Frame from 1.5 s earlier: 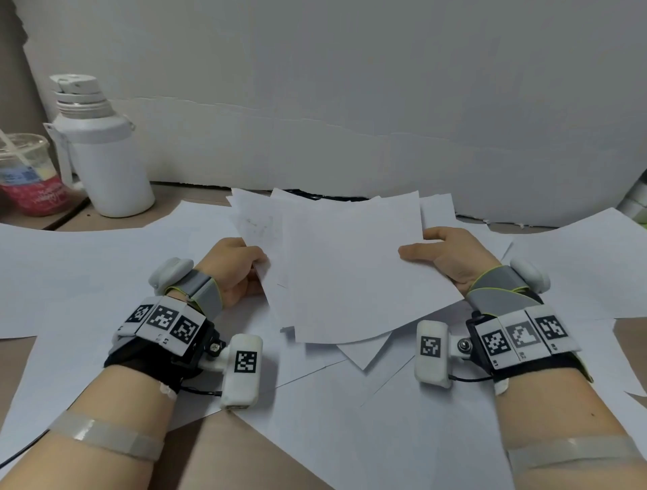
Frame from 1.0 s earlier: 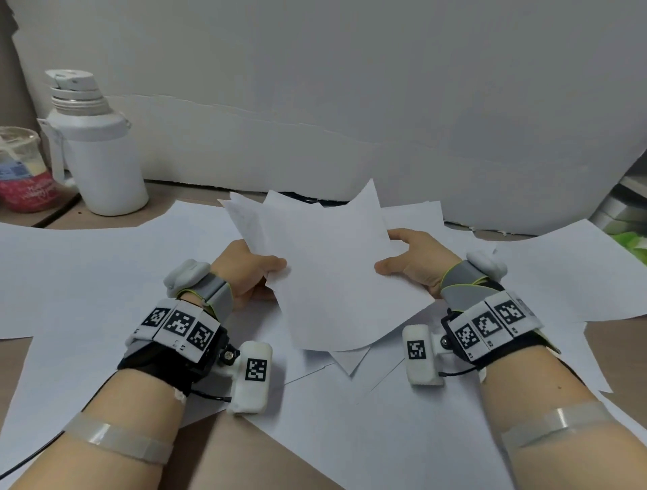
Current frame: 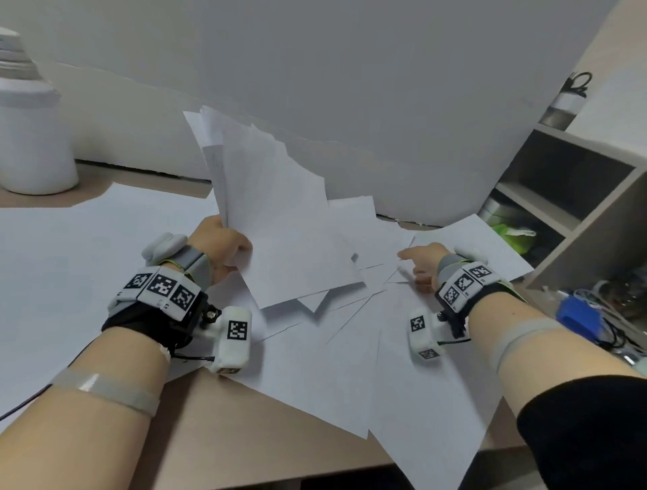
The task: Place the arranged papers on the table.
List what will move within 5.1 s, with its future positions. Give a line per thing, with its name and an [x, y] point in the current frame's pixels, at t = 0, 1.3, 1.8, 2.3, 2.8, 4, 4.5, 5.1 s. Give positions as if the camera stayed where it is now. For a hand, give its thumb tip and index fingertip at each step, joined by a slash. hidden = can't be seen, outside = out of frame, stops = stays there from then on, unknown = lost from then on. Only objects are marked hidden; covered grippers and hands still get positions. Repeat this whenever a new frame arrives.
stack of white papers: [278, 224] [308, 241] [314, 246] [272, 260] [286, 248] [304, 266] [302, 256] [294, 252]
bunch of white paper sheets: [382, 278] [401, 216] [425, 163] [366, 178] [368, 262] [332, 259] hidden hidden
left hand: [249, 249]/[251, 232] [270, 261]/[272, 245] [270, 267]/[272, 252] [265, 266]/[265, 254] [267, 263]/[272, 254] [272, 252]/[269, 251] [260, 264]/[262, 255] [249, 256]/[249, 250]
right hand: [398, 256]/[410, 263] [437, 192]/[437, 189] [455, 105]/[450, 118] [461, 134]/[461, 144] [420, 216]/[424, 219] [380, 237]/[381, 235] [379, 233]/[372, 234] [400, 247]/[408, 251]

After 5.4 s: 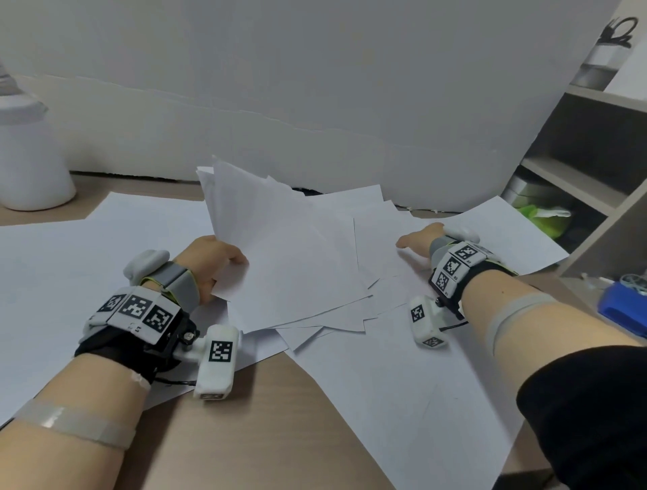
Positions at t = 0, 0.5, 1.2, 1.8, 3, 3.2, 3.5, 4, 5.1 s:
stack of white papers: [291, 255] [290, 259] [291, 258] [294, 254] [294, 254] [299, 254] [298, 255] [291, 269] [304, 250]
white paper sheet: hidden hidden hidden [374, 235] [374, 211] [379, 202] [395, 161] [361, 130] hidden
right hand: [402, 239]/[422, 242] [381, 254]/[421, 249] [362, 259]/[402, 259] [376, 226]/[399, 229] [363, 227]/[365, 234] [396, 232]/[384, 228] [432, 149]/[422, 158] [419, 113]/[414, 110] [376, 219]/[376, 222]

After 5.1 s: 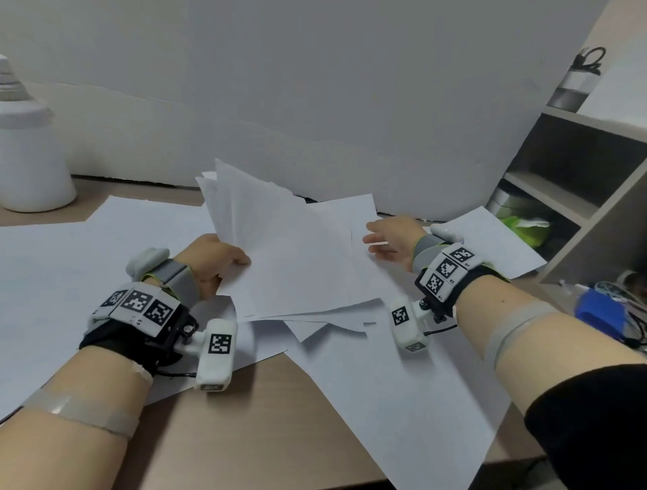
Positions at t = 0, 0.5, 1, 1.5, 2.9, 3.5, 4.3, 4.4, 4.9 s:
stack of white papers: [298, 255] [265, 201] [244, 197] [245, 201] [315, 261] [316, 261] [304, 253] [300, 251] [299, 209]
few white paper sheets: hidden [320, 299] [297, 296] [284, 299] [409, 119] [317, 228] hidden hidden hidden
left hand: [245, 266]/[249, 256] [227, 234]/[228, 219] [217, 229]/[216, 215] [217, 233]/[213, 223] [263, 269]/[262, 263] [276, 261]/[278, 256] [261, 276]/[262, 259] [259, 273]/[270, 254] [248, 236]/[260, 219]
right hand: [366, 226]/[366, 229] [359, 274]/[391, 275] [317, 274]/[351, 269] [320, 286]/[331, 275] [481, 129]/[480, 124] [372, 251]/[384, 251] [374, 257]/[399, 267] [387, 251]/[426, 254] [349, 222]/[351, 220]

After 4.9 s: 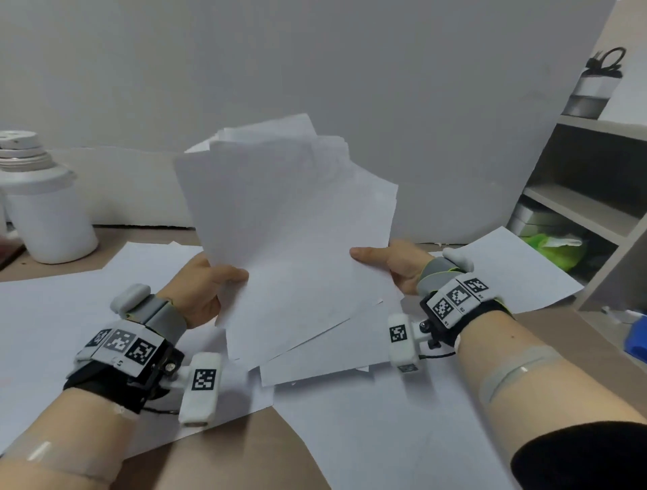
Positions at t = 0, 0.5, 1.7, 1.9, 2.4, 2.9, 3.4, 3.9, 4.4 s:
stack of white papers: [295, 248] [273, 147] [277, 196] [276, 176] [276, 196] [244, 159] [275, 163] [291, 208] [289, 225]
left hand: [244, 279]/[255, 262] [226, 206]/[232, 202] [227, 197]/[215, 174] [222, 187]/[214, 164] [237, 205]/[232, 193] [216, 190]/[200, 191] [218, 199]/[209, 198] [217, 216]/[212, 202] [220, 224]/[207, 201]
right hand: [348, 258]/[353, 254] [321, 193]/[332, 190] [322, 210]/[334, 209] [324, 199]/[338, 197] [327, 213]/[335, 203] [315, 210]/[337, 211] [322, 211]/[332, 197] [348, 220]/[356, 209] [348, 226]/[353, 210]

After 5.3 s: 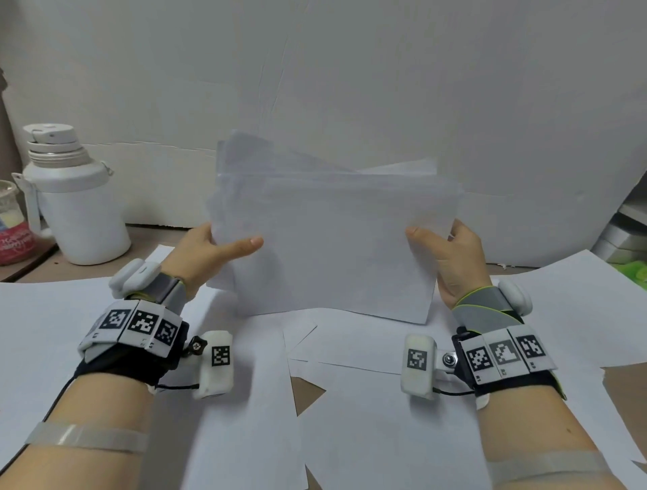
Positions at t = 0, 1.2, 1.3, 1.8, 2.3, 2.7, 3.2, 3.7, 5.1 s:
stack of white papers: [336, 240] [332, 247] [330, 248] [332, 248] [332, 249] [331, 242] [332, 240] [328, 233] [360, 164]
left hand: [268, 236]/[254, 236] [265, 224]/[238, 191] [262, 219]/[237, 190] [266, 227]/[256, 211] [264, 239]/[255, 210] [259, 224]/[200, 154] [255, 211]/[234, 155] [254, 241]/[258, 228] [249, 193]/[250, 175]
right hand: [408, 230]/[418, 218] [424, 217]/[459, 178] [424, 212]/[486, 153] [431, 214]/[432, 202] [414, 246]/[416, 234] [417, 231]/[445, 197] [418, 220]/[449, 173] [399, 247]/[396, 232] [410, 240]/[411, 221]

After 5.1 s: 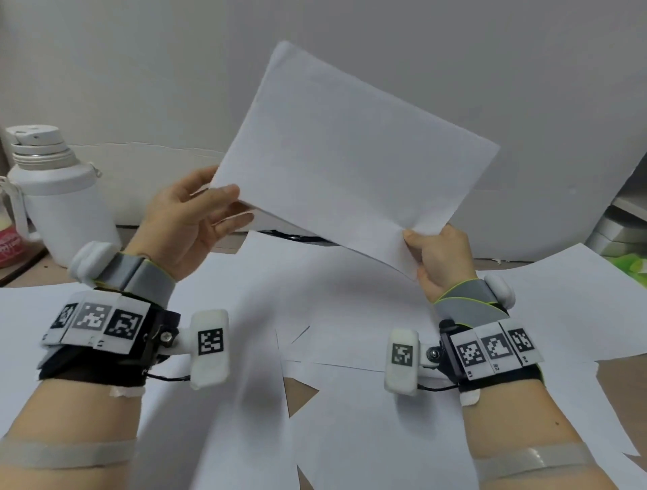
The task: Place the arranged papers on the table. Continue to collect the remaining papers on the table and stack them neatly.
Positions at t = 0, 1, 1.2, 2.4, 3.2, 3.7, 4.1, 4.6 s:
stack of white papers: [349, 162] [328, 192] [364, 237] [357, 263] [358, 278] [352, 273] [368, 297] [329, 307]
pair of white paper sheets: hidden outside outside outside outside [561, 283] [521, 338] [435, 351]
left hand: [236, 193]/[237, 175] [338, 264]/[328, 257] [363, 308]/[363, 284] [359, 323]/[350, 304] [362, 335]/[361, 313] [383, 335]/[390, 320] [376, 327]/[386, 318] [345, 330]/[354, 333]
right hand: [402, 237]/[402, 218] [481, 269]/[475, 276] [547, 367]/[555, 371] [519, 408]/[524, 412] outside [622, 196]/[619, 175] [565, 296]/[558, 287] [471, 284]/[477, 295]

